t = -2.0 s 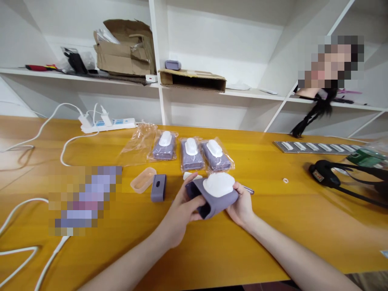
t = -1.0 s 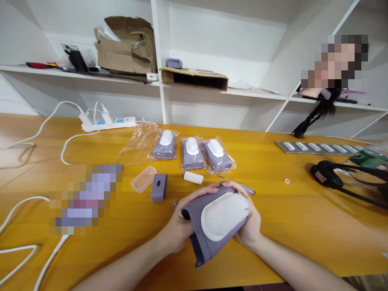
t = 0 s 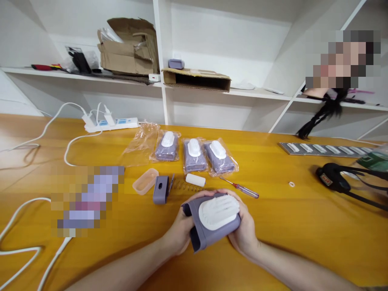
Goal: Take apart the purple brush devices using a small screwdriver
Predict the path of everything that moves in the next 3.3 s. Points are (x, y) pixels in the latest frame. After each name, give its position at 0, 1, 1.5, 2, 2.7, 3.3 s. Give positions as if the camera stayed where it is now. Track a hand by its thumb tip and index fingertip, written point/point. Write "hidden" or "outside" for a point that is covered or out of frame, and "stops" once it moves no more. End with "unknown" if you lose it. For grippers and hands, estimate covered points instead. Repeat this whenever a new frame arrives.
purple brush body with white bristles: (212, 219) (204, 198) (208, 198) (209, 200) (211, 212) (213, 211)
left hand: (210, 213)/(213, 196) (194, 187)/(199, 179) (198, 195)/(201, 183) (198, 199)/(201, 179) (199, 203)/(206, 187) (206, 207)/(208, 189)
right hand: (230, 199)/(222, 192) (231, 188)/(218, 177) (219, 202)/(222, 183) (215, 202)/(216, 185) (220, 211)/(218, 192) (228, 189)/(217, 189)

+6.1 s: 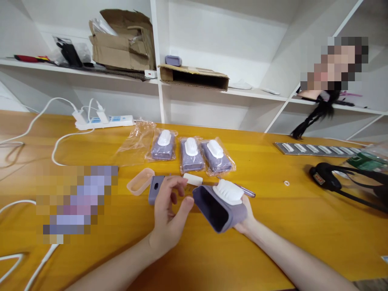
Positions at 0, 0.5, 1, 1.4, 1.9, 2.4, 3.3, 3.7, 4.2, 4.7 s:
purple brush body with white bristles: (221, 205) (218, 201) (216, 209) (208, 203) (205, 206) (207, 206) (211, 205) (211, 209) (212, 216) (210, 209)
left hand: (189, 198)/(187, 185) (200, 187)/(199, 194) (202, 193)/(205, 203) (193, 186)/(195, 190) (189, 188)/(189, 194) (194, 189)/(194, 192) (185, 202)/(191, 183) (182, 202)/(192, 201) (183, 213)/(184, 216) (181, 207)/(179, 211)
right hand: (229, 185)/(221, 186) (239, 185)/(231, 180) (241, 194)/(229, 189) (234, 182)/(221, 177) (212, 207)/(209, 186) (214, 205)/(212, 184) (216, 205)/(210, 199) (223, 207)/(219, 211) (221, 215)/(230, 217) (230, 210)/(233, 214)

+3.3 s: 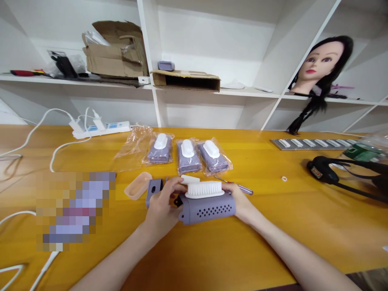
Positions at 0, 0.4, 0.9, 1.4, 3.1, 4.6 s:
purple brush body with white bristles: (207, 205) (208, 209) (209, 215) (207, 208) hidden (205, 196)
left hand: (181, 203)/(186, 184) (179, 203)/(188, 201) (180, 214)/(181, 216) (178, 208)/(176, 212) unknown
right hand: (213, 204)/(207, 199) (220, 206)/(216, 210) (219, 214)/(226, 215) (227, 208)/(229, 212) (226, 204)/(226, 190) (221, 193)/(219, 191)

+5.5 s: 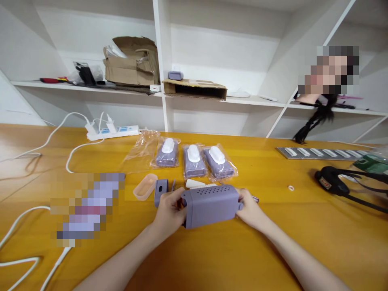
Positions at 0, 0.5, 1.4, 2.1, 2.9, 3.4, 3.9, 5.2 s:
purple brush body with white bristles: (211, 205) (215, 215) (215, 235) (219, 211) (202, 209) (200, 206) (201, 205) (235, 212)
left hand: (187, 204)/(185, 209) (191, 211)/(186, 213) (192, 216)/(192, 220) (186, 187)/(187, 184) (189, 189)/(191, 198) (185, 188)/(184, 201) (185, 189)/(186, 201) (219, 245)/(206, 189)
right hand: (228, 206)/(231, 208) (229, 208)/(243, 217) (240, 222)/(230, 225) (246, 207)/(233, 204) (205, 224)/(209, 192) (210, 219)/(206, 196) (211, 217)/(206, 197) (238, 198)/(211, 207)

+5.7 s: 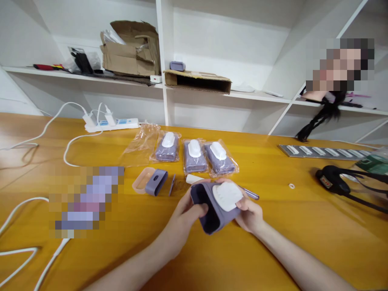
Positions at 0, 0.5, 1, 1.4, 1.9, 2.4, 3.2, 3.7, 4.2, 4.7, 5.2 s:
purple brush body with white bristles: (218, 205) (211, 212) (207, 216) (207, 215) (206, 213) (207, 212) (222, 220) (209, 206) (207, 209) stops
left hand: (209, 204)/(210, 183) (213, 207)/(209, 188) (206, 211)/(207, 192) (204, 211)/(206, 193) (203, 209)/(204, 191) (203, 208)/(206, 190) (219, 250)/(214, 183) (210, 201)/(210, 184) (205, 202)/(207, 188) (203, 207)/(204, 189) (202, 204)/(204, 189)
right hand: (236, 206)/(217, 184) (232, 213)/(215, 185) (228, 238)/(208, 190) (222, 235)/(206, 191) (223, 231)/(207, 189) (225, 226)/(208, 188) (244, 238)/(211, 186) (226, 229)/(208, 184) (221, 233)/(207, 185) (218, 239)/(206, 188) (216, 238)/(206, 188)

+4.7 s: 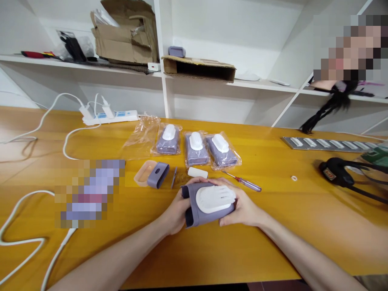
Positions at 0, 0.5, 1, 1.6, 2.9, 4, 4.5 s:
purple brush body with white bristles: (210, 203) (208, 203) (213, 184) (208, 181) (218, 190) (214, 188) (217, 188)
left hand: (205, 199)/(206, 182) (204, 197)/(206, 181) (190, 176)/(191, 167) (189, 174)/(189, 177) (201, 201)/(202, 193) (194, 175)/(195, 165) (201, 180)/(198, 169)
right hand: (221, 230)/(208, 181) (219, 229)/(208, 181) (217, 206)/(218, 167) (231, 191)/(224, 164) (242, 191)/(241, 171) (233, 206)/(228, 204) (228, 212)/(225, 210)

